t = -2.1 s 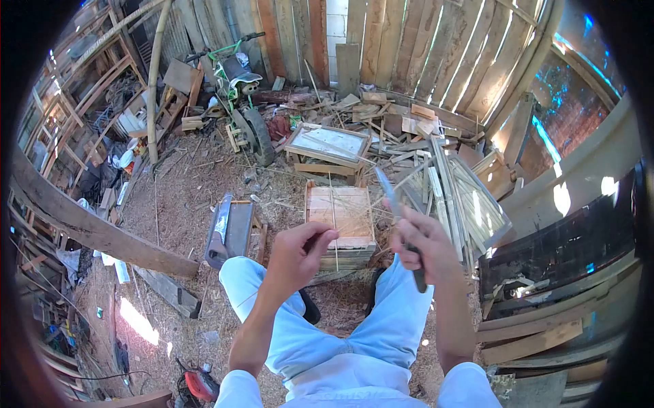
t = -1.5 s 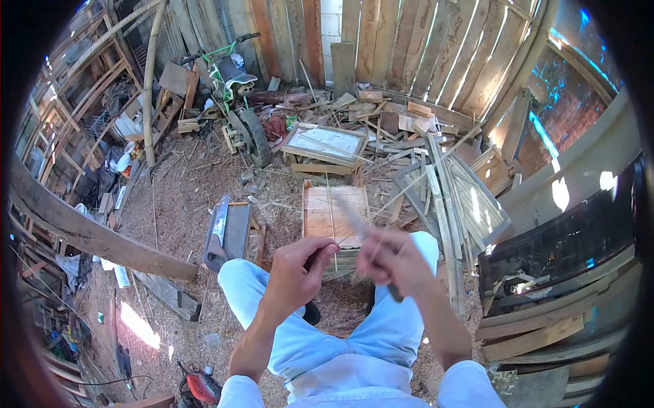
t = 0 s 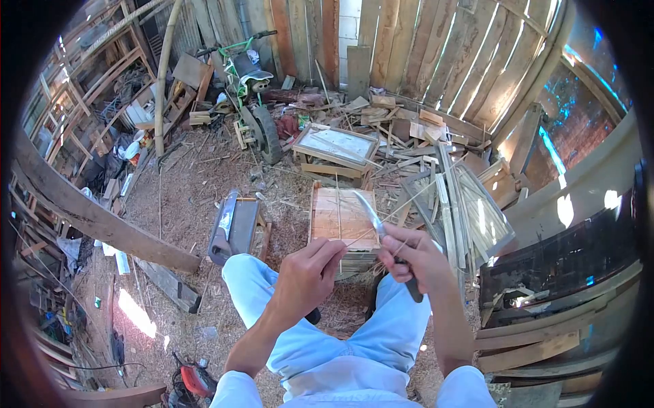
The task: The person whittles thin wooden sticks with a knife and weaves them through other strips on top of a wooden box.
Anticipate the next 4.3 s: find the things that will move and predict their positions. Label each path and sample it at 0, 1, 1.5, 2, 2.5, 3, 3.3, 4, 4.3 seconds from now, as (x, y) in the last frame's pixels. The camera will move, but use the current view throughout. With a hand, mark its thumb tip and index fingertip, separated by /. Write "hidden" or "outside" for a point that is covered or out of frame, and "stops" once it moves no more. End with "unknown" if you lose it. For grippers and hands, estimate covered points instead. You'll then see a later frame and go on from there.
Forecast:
knife with dark handle: (385, 237) (386, 234) (359, 247) (348, 232) (340, 245) (350, 255) (363, 243) (368, 243) (395, 222)
thin wooden stick: (386, 218) (374, 216) (363, 224) (354, 208) (349, 217) (362, 218) (367, 221) (373, 220) (380, 219)
left hand: (341, 255)/(342, 246) (337, 248)/(335, 244) (336, 248)/(336, 246) (324, 236)/(325, 237) (320, 253)/(327, 255) (327, 257)/(332, 257) (330, 262)/(334, 264) (328, 262)/(333, 269) (325, 266)/(328, 274)
right hand: (389, 236)/(374, 230) (390, 231)/(377, 222) (360, 242)/(351, 239) (347, 229)/(340, 227) (343, 247)/(329, 237) (353, 253)/(340, 242) (367, 243)/(355, 238) (372, 246)/(355, 234) (397, 224)/(383, 208)

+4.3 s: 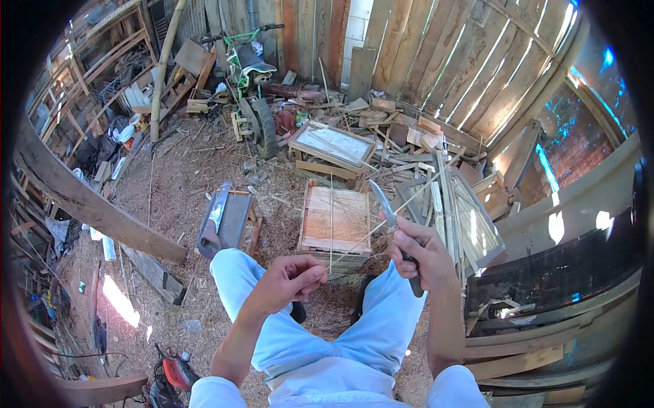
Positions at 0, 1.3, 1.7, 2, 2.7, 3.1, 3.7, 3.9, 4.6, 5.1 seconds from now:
knife with dark handle: (395, 228) (367, 256) (372, 252) (369, 259) (382, 249) (406, 232) (416, 226) (391, 234) (394, 233) (353, 255)
thin wooden stick: (381, 224) (386, 223) (386, 225) (386, 225) (387, 225) (387, 222) (384, 219) (352, 231) (334, 226) (302, 265)
left hand: (322, 268)/(325, 276) (339, 259)/(341, 254) (338, 259)/(340, 253) (336, 262)/(338, 256) (335, 266)/(338, 259) (328, 268)/(330, 262) (317, 256)/(316, 250) (341, 241)/(341, 236) (328, 234)/(334, 224) (307, 255)/(306, 252)
right hand: (398, 231)/(384, 213) (374, 254)/(361, 235) (377, 256)/(363, 243) (374, 260)/(356, 249) (386, 250)/(370, 243) (409, 229)/(396, 214) (418, 221)/(407, 204) (393, 233)/(382, 216) (390, 235)/(384, 227) (347, 252)/(343, 252)

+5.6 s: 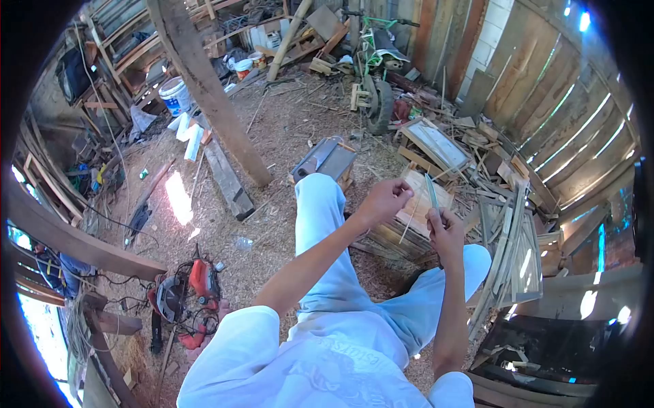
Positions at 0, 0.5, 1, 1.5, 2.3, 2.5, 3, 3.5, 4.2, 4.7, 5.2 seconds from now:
knife with dark handle: (437, 214) (465, 179) (464, 167) (452, 170) (456, 167) (449, 170) (454, 172) (456, 173) (472, 173) (457, 177) (469, 172)
thin wooden stick: (403, 193) (447, 156) (441, 160) (449, 158) (452, 164) (451, 166) (451, 168) (446, 168) (440, 177) (443, 173) (445, 172)
left hand: (412, 191)/(410, 192) (445, 157)/(445, 160) (439, 161)/(438, 164) (443, 161)/(443, 164) (444, 164)/(445, 168) (444, 165)/(444, 169) (442, 169)/(442, 173) (442, 168)/(442, 172) (436, 177)/(435, 179) (440, 173)/(439, 176) (439, 170)/(439, 174)
right hand: (434, 208)/(428, 217) (464, 177)/(462, 169) (464, 167)/(461, 161) (453, 167)/(452, 160) (458, 168)/(450, 165) (454, 169)/(445, 167) (456, 170)/(448, 168) (459, 171)/(452, 168) (474, 172)/(469, 169) (458, 176)/(451, 173) (470, 171)/(464, 167)

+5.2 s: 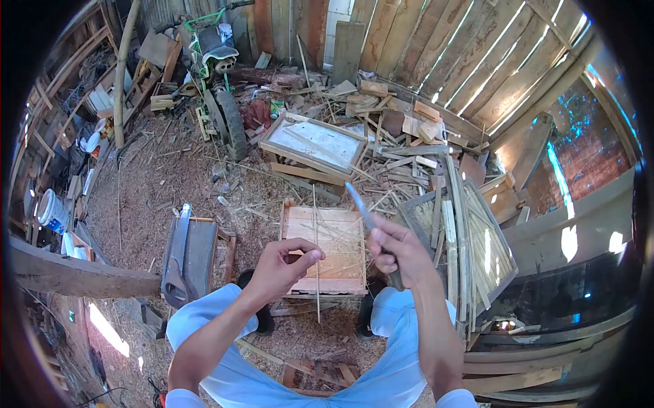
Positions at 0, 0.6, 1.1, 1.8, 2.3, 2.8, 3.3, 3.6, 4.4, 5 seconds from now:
knife with dark handle: (373, 230) (374, 233) (408, 213) (387, 225) (417, 217) (403, 215) (385, 229) (406, 216) (407, 219) (403, 229)
left hand: (319, 253)/(322, 254) (325, 258)/(328, 258) (321, 265)/(323, 266) (322, 257)/(325, 255) (310, 256)/(314, 258) (323, 261)/(324, 265) (324, 261)/(325, 267) (324, 262)/(325, 268) (324, 262)/(328, 269) (324, 251)/(329, 256)
right hand: (375, 231)/(361, 218) (379, 233)/(365, 220) (405, 215)/(394, 202) (392, 223)/(379, 214) (420, 216)/(411, 199) (406, 218)/(393, 209) (390, 231)/(376, 212) (411, 217)/(398, 204) (409, 221)/(394, 204) (403, 213)/(388, 207)

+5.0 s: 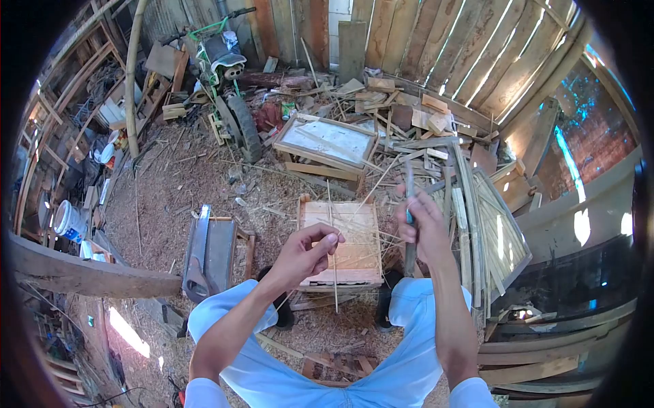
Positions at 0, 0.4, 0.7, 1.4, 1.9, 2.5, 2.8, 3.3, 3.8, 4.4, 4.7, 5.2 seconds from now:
knife with dark handle: (410, 212) (366, 240) (375, 239) (385, 229) (401, 222) (385, 236) (390, 233) (427, 213) (460, 203) (373, 241) (395, 227) (371, 248)
thin wooden stick: (342, 230) (354, 225) (354, 229) (362, 224) (361, 230) (360, 228) (361, 226) (362, 232) (355, 232) (362, 224) stops
left hand: (337, 235)/(342, 241) (344, 232)/(349, 237) (343, 236)/(346, 239) (344, 237)/(343, 243) (341, 243)/(342, 251) (344, 235)/(343, 244) (345, 238)/(344, 249) (340, 243)/(340, 255) (330, 245)/(330, 253) (345, 234)/(346, 248) stops
right hand: (409, 197)/(395, 192) (366, 232)/(352, 220) (375, 226)/(360, 214) (384, 219)/(372, 213) (398, 214)/(385, 203) (381, 227)/(365, 222) (388, 222)/(375, 218) (427, 200)/(417, 191) (466, 185)/(457, 173) (368, 234)/(355, 225) (393, 217)/(378, 208) (367, 240)/(351, 232)

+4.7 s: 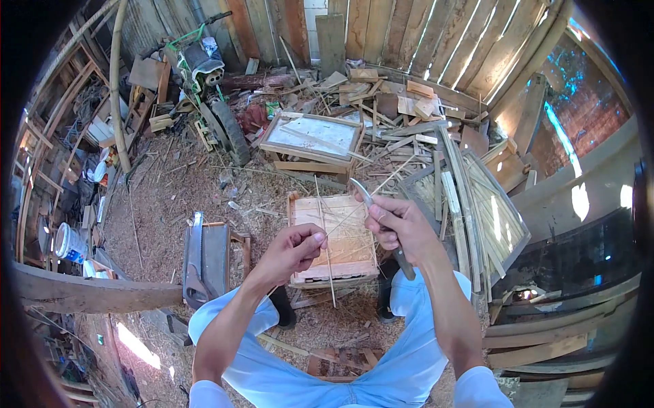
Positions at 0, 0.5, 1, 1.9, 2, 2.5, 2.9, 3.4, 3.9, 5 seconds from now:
knife with dark handle: (378, 217) (355, 241) (390, 215) (379, 208) (365, 220) (373, 228) (377, 218) (392, 215) (368, 228) (404, 203)
thin wooden stick: (344, 219) (344, 218) (346, 224) (313, 177) (313, 180) (278, 182) (273, 187) (266, 183) (271, 168) (272, 203)
left hand: (323, 233)/(323, 247) (325, 231)/(326, 246) (325, 235)/(324, 249) (320, 194)/(326, 195) (318, 188)/(322, 187) (255, 162)/(258, 160) (223, 169)/(229, 166) (196, 168)/(198, 163) (303, 196)/(309, 194) (297, 216)/(293, 206)
right hand: (374, 207)/(359, 200) (349, 233)/(334, 226) (386, 204)/(371, 198) (372, 192)/(364, 186) (346, 210)/(344, 205) (354, 229)/(355, 223) (362, 220)/(362, 215) (380, 214)/(380, 209) (351, 229)/(348, 225) (383, 198)/(383, 202)

